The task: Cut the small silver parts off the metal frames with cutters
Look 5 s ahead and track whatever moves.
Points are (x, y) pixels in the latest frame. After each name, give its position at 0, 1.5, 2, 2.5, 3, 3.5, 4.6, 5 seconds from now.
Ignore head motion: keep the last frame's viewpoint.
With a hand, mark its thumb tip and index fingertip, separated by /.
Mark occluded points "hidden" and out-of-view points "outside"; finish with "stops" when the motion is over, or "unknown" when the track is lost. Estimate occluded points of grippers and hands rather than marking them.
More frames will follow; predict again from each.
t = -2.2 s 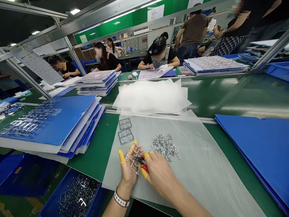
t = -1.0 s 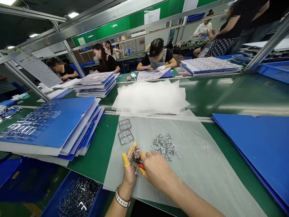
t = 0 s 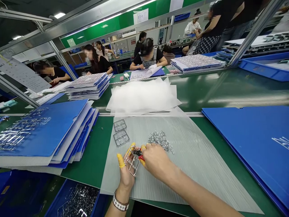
red-handled cutters: (140, 156) (141, 158) (141, 157) (141, 156) (147, 145) (135, 172) (137, 160) (137, 159)
silver metal frame: (132, 161) (128, 156) (130, 156) (130, 157) (140, 165) (130, 152) (129, 159) (129, 159)
left hand: (119, 152)/(134, 145) (112, 150)/(128, 142) (115, 151)/(131, 143) (116, 151)/(131, 142) (149, 184)/(137, 149) (116, 144)/(122, 136) (116, 149)/(131, 142) (116, 149)/(130, 142)
right hand: (141, 156)/(144, 154) (144, 161)/(146, 157) (143, 158)/(146, 154) (145, 158)/(147, 157) (139, 149)/(143, 150) (141, 169)/(133, 168) (137, 161)/(139, 157) (139, 160)/(141, 157)

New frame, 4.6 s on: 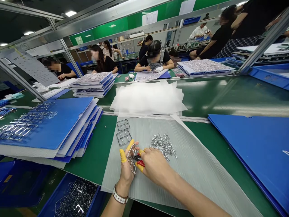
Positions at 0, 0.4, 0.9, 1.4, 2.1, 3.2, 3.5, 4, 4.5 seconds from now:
red-handled cutters: (140, 161) (140, 160) (142, 154) (144, 155) (143, 158) (139, 164) (140, 163) (141, 157) (135, 159)
right hand: (139, 162)/(142, 158) (141, 161)/(144, 158) (142, 156)/(146, 153) (145, 157)/(148, 155) (144, 160)/(148, 157) (140, 165)/(143, 160) (144, 164)/(145, 163) (145, 160)/(142, 158) (140, 159)/(137, 158)

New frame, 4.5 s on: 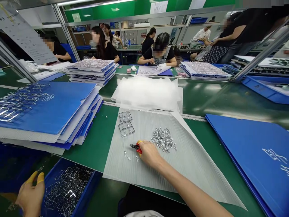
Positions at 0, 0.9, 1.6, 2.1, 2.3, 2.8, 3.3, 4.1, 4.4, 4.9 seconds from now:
red-handled cutters: (137, 149) (150, 163) (152, 167) (138, 162) (139, 162) (143, 157) (164, 147) (171, 148) (152, 154) (144, 162)
left hand: (46, 172)/(42, 172) (136, 148)/(139, 149) (135, 146)/(138, 144) (130, 139)/(128, 138) (130, 138)/(129, 137) (133, 138)/(132, 137) (148, 141)/(147, 140) (157, 145)/(159, 142) (122, 150)/(124, 147) (129, 136)/(127, 125)
right hand: (142, 150)/(140, 149) (155, 162)/(150, 160) (158, 167)/(152, 164) (144, 159)/(138, 159) (145, 159)/(138, 159) (147, 156)/(139, 153) (162, 144)/(162, 135) (174, 147)/(168, 139) (156, 156)/(150, 151) (146, 165)/(141, 160)

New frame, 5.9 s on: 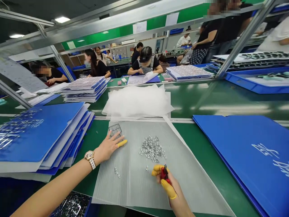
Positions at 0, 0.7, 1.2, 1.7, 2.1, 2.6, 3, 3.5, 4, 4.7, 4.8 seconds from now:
red-handled cutters: (165, 175) (132, 176) (113, 172) (144, 158) (138, 161) (132, 167) (147, 157) (144, 167) (133, 168) (129, 167) (129, 167)
silver metal frame: (116, 142) (95, 144) (100, 159) (110, 164) (105, 189) (96, 189) (81, 183) (114, 164) (125, 164) (123, 163) (123, 163)
left hand: (114, 148)/(124, 145) (89, 139)/(94, 131) (93, 154)/(99, 149) (101, 153)/(112, 147) (99, 173)/(113, 166) (104, 183)/(111, 168) (86, 179)/(93, 168) (103, 150)/(120, 149) (112, 151)/(129, 149) (112, 153)/(126, 149) (112, 153)/(126, 149)
right hand: (165, 177)/(155, 168) (136, 177)/(132, 174) (121, 174)/(117, 173) (144, 163)/(143, 158) (138, 165)/(136, 160) (133, 170)/(131, 169) (149, 160)/(147, 157) (144, 170)/(143, 162) (133, 169)/(135, 163) (129, 168)/(130, 159) (128, 169)/(130, 158)

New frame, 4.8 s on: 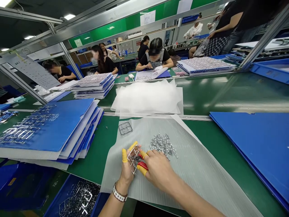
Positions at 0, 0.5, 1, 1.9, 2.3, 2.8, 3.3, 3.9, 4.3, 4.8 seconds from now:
red-handled cutters: (141, 162) (141, 162) (146, 154) (145, 155) (147, 158) (146, 158) (141, 161) (141, 162) (141, 162) (148, 158)
silver metal frame: (134, 159) (135, 158) (135, 159) (133, 158) (134, 156) (134, 157) (131, 152) (131, 153) (133, 154) (129, 152)
left hand: (124, 147)/(137, 144) (124, 147)/(137, 144) (123, 146)/(138, 143) (121, 145)/(136, 142) (120, 144)/(135, 141) (121, 145)/(137, 141) (118, 142)/(132, 139) (119, 144)/(132, 139) (119, 144)/(133, 139) (115, 143)/(129, 139)
right hand: (141, 164)/(142, 154) (141, 163)/(142, 153) (147, 156)/(151, 154) (146, 158)/(150, 155) (147, 161)/(152, 157) (147, 160)/(151, 157) (142, 164)/(147, 161) (142, 164)/(147, 162) (142, 165)/(146, 162) (149, 161)/(150, 157)

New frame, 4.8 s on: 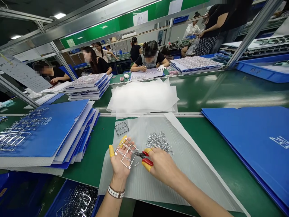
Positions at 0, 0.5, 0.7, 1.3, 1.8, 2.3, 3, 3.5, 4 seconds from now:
red-handled cutters: (144, 157) (143, 155) (142, 156) (147, 151) (146, 160) (138, 169) (137, 160) (137, 160) (141, 152)
silver metal frame: (126, 153) (129, 154) (130, 154) (132, 154) (135, 148) (129, 156) (130, 158) stops
left hand: (112, 144)/(125, 139) (115, 145)/(129, 140) (115, 145)/(130, 140) (129, 160)/(126, 141) (117, 150)/(116, 139) (114, 144)/(128, 140) (116, 147)/(131, 141) (117, 148)/(131, 141) (117, 146)/(133, 142)
right hand: (145, 160)/(146, 156) (144, 158)/(147, 153) (143, 158)/(146, 153) (142, 150)/(142, 154) (144, 158)/(141, 156) (141, 170)/(134, 160) (136, 163)/(139, 155) (135, 163)/(140, 158) (141, 155)/(146, 151)

